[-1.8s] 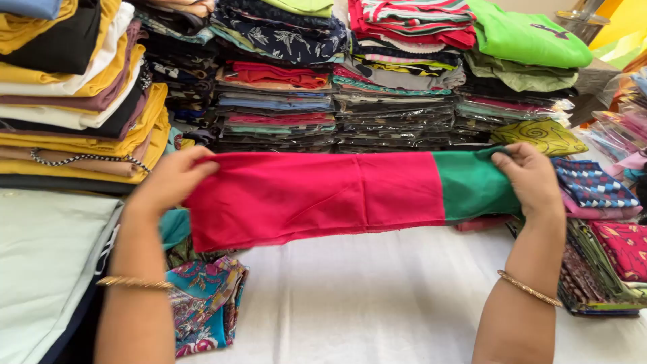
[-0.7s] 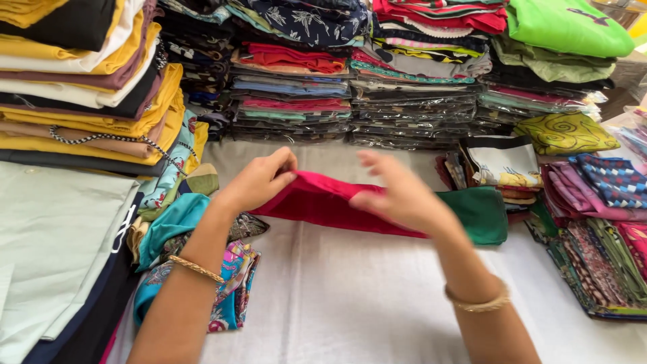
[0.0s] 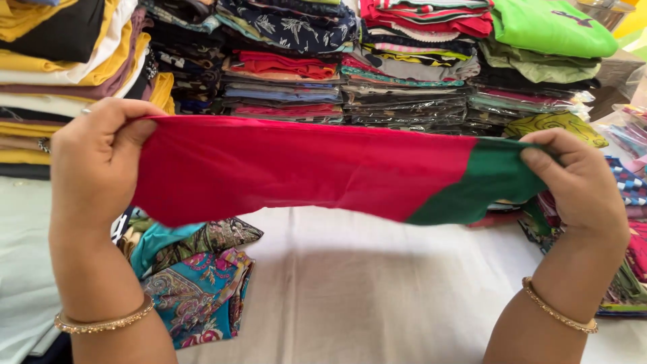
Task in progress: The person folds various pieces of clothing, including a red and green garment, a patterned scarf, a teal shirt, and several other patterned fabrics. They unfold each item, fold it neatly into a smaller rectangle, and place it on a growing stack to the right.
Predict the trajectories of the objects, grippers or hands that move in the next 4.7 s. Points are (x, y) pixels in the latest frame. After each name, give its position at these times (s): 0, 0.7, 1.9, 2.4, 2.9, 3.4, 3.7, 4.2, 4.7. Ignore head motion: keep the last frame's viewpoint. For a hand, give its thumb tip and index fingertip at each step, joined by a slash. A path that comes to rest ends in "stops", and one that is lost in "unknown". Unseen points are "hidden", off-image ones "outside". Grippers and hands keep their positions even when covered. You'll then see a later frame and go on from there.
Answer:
red and green cloth: (339, 170) (330, 231) (321, 223) (313, 219) (327, 223) (342, 219) (341, 227) (360, 214) (376, 206)
left hand: (155, 119)/(158, 112) (322, 177)/(309, 172) (256, 195)/(249, 174) (167, 212)/(165, 202) (215, 242)/(192, 230) (323, 170)/(325, 162) (353, 181)/(350, 152) (347, 194)/(356, 190) (298, 159)/(285, 145)
right hand: (525, 153)/(521, 143) (379, 169)/(378, 152) (423, 232)/(414, 215) (468, 247)/(460, 236) (467, 270)/(461, 257) (388, 197)/(385, 194) (367, 188)/(360, 170) (406, 164)/(408, 156) (484, 140)/(485, 134)

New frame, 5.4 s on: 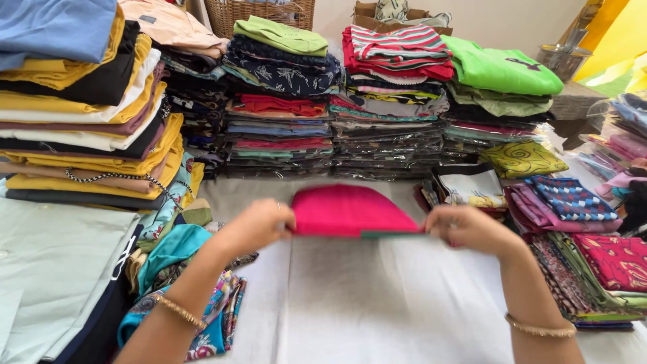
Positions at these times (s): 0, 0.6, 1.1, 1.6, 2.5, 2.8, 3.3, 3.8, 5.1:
red and green cloth: (354, 214) (355, 237) (354, 236) (348, 235) (348, 236) (349, 236) (348, 238) (324, 235) (320, 237)
left hand: (290, 232)/(293, 222) (307, 212)/(304, 206) (306, 202)/(299, 196) (342, 238)/(339, 217) (318, 232)/(317, 220) (300, 251)/(301, 230) (329, 249)/(326, 223) (330, 246)/(322, 221) (320, 245)/(313, 216)
right hand: (433, 232)/(428, 230) (408, 214)/(408, 213) (402, 214)/(404, 211) (351, 239)/(352, 218) (397, 223)/(408, 211) (396, 223)/(406, 212) (395, 238)/(414, 236) (350, 212)/(354, 208) (340, 233)/(350, 222)

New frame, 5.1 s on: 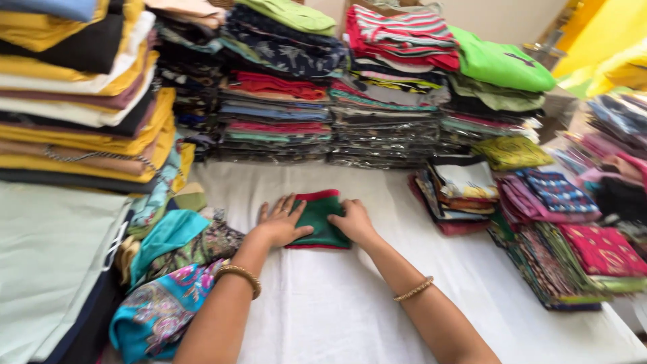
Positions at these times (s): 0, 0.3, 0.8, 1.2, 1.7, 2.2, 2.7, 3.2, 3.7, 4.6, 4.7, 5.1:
red and green cloth: (318, 220) (347, 194) (453, 175) (460, 171) (454, 172) (468, 170) stops
beige, brown and navy patterned scarf: (188, 198) (188, 198) (188, 198) (188, 198) (188, 198) (241, 183) (331, 158) (319, 272) (346, 259) (332, 200) (341, 172) (329, 191)
left hand: (312, 230)/(303, 200) (309, 218)/(301, 190) (310, 228)/(307, 205) (311, 226)/(308, 203) (310, 226)/(307, 202) (181, 194)/(181, 194) (268, 126)/(279, 113) (306, 224)/(300, 222) (331, 204)/(332, 201) (229, 134)/(240, 132) (217, 116)/(232, 106) (191, 192)/(211, 183)
right hand: (331, 218)/(340, 207) (362, 184)/(378, 160) (466, 187)/(489, 180) (469, 182)/(492, 183) (432, 178)/(443, 164) (469, 139)/(473, 129) (420, 161)/(417, 141) (421, 164)/(417, 145) (334, 216)/(323, 186) (444, 156)/(434, 145) (464, 144)/(455, 132) (458, 201)/(449, 193)

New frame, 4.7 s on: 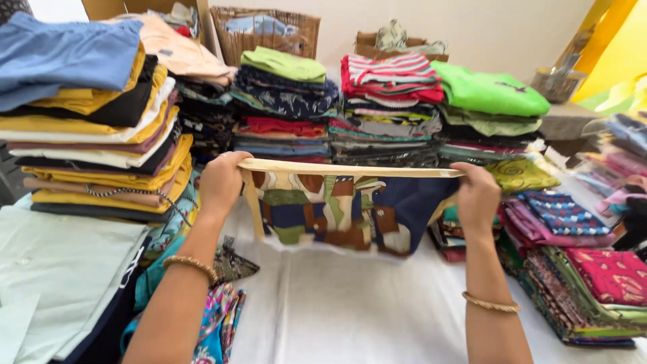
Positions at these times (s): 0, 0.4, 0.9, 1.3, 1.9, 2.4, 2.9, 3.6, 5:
beige, brown and navy patterned scarf: (344, 207) (335, 225) (337, 273) (333, 270) (339, 259) (339, 230) (343, 258) (315, 258) (358, 243)
left hand: (237, 164)/(249, 154) (216, 228)/(232, 220) (234, 268)/(234, 267) (260, 245)/(264, 241) (241, 237)/(242, 237) (216, 210)/(214, 208) (248, 229)/(240, 219) (260, 234)/(256, 220) (309, 227)/(313, 212)
right hand: (464, 176)/(454, 165) (469, 233)/(459, 225) (453, 280)/(450, 275) (421, 246)/(418, 242) (442, 242)/(445, 238) (468, 231)/(470, 215) (437, 233)/(447, 227) (333, 217)/(339, 217) (398, 221)/(399, 221)

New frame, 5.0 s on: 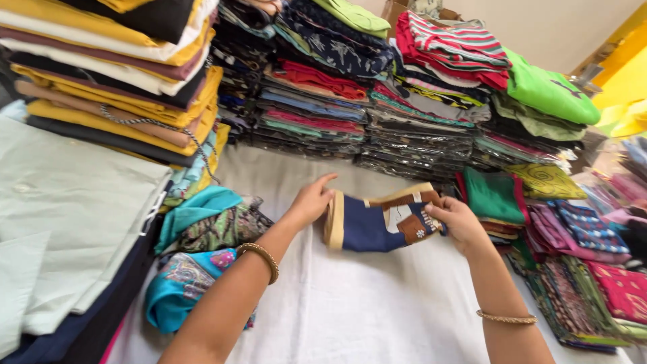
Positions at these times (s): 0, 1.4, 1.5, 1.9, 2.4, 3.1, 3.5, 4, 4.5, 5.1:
beige, brown and navy patterned scarf: (382, 219) (363, 222) (378, 209) (506, 184) (497, 193) (491, 194) (499, 193) stops
plain teal cloth: (195, 210) (195, 210) (195, 210) (195, 210) (195, 210) (195, 210) (243, 198) (337, 189) (431, 201) (375, 224)
left hand: (332, 192)/(338, 177) (338, 213)/(342, 193) (337, 212)/(341, 193) (335, 211)/(340, 194) (334, 211)/(340, 193) (333, 210)/(340, 195) (209, 194)/(213, 192) (287, 151)/(262, 154) (420, 174)/(381, 168) (339, 168)/(341, 163)
right hand: (429, 204)/(426, 204) (377, 212)/(380, 207) (395, 194)/(398, 185) (510, 194)/(520, 189) (511, 199)/(542, 197) (470, 192)/(484, 181) (507, 162)/(516, 153) (577, 146)/(568, 145) (421, 187)/(418, 179) (446, 182)/(437, 190)

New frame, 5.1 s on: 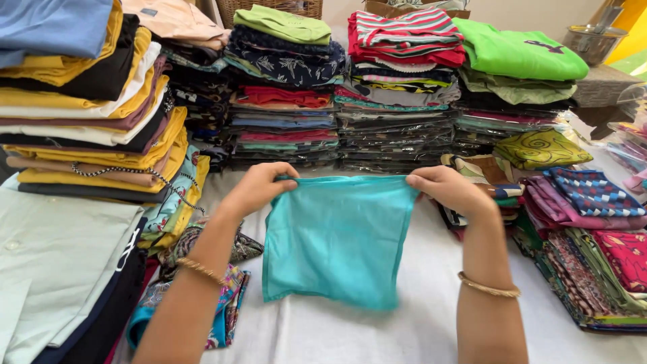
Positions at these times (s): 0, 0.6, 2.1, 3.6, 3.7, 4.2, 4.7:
plain teal cloth: (339, 238) (345, 230) (353, 238) (338, 235) (338, 238) (344, 232) (417, 162)
left hand: (294, 187)/(297, 182) (306, 274)/(314, 254) (352, 244)/(354, 222) (302, 202)/(305, 198) (304, 203)/(307, 200) (323, 227)/(325, 215) (313, 215)/(315, 207)
right hand: (408, 180)/(406, 188) (396, 182)/(394, 167) (360, 239)/(356, 216) (329, 221)/(336, 214) (324, 214)/(330, 221) (362, 227)/(375, 224) (442, 150)/(456, 136)

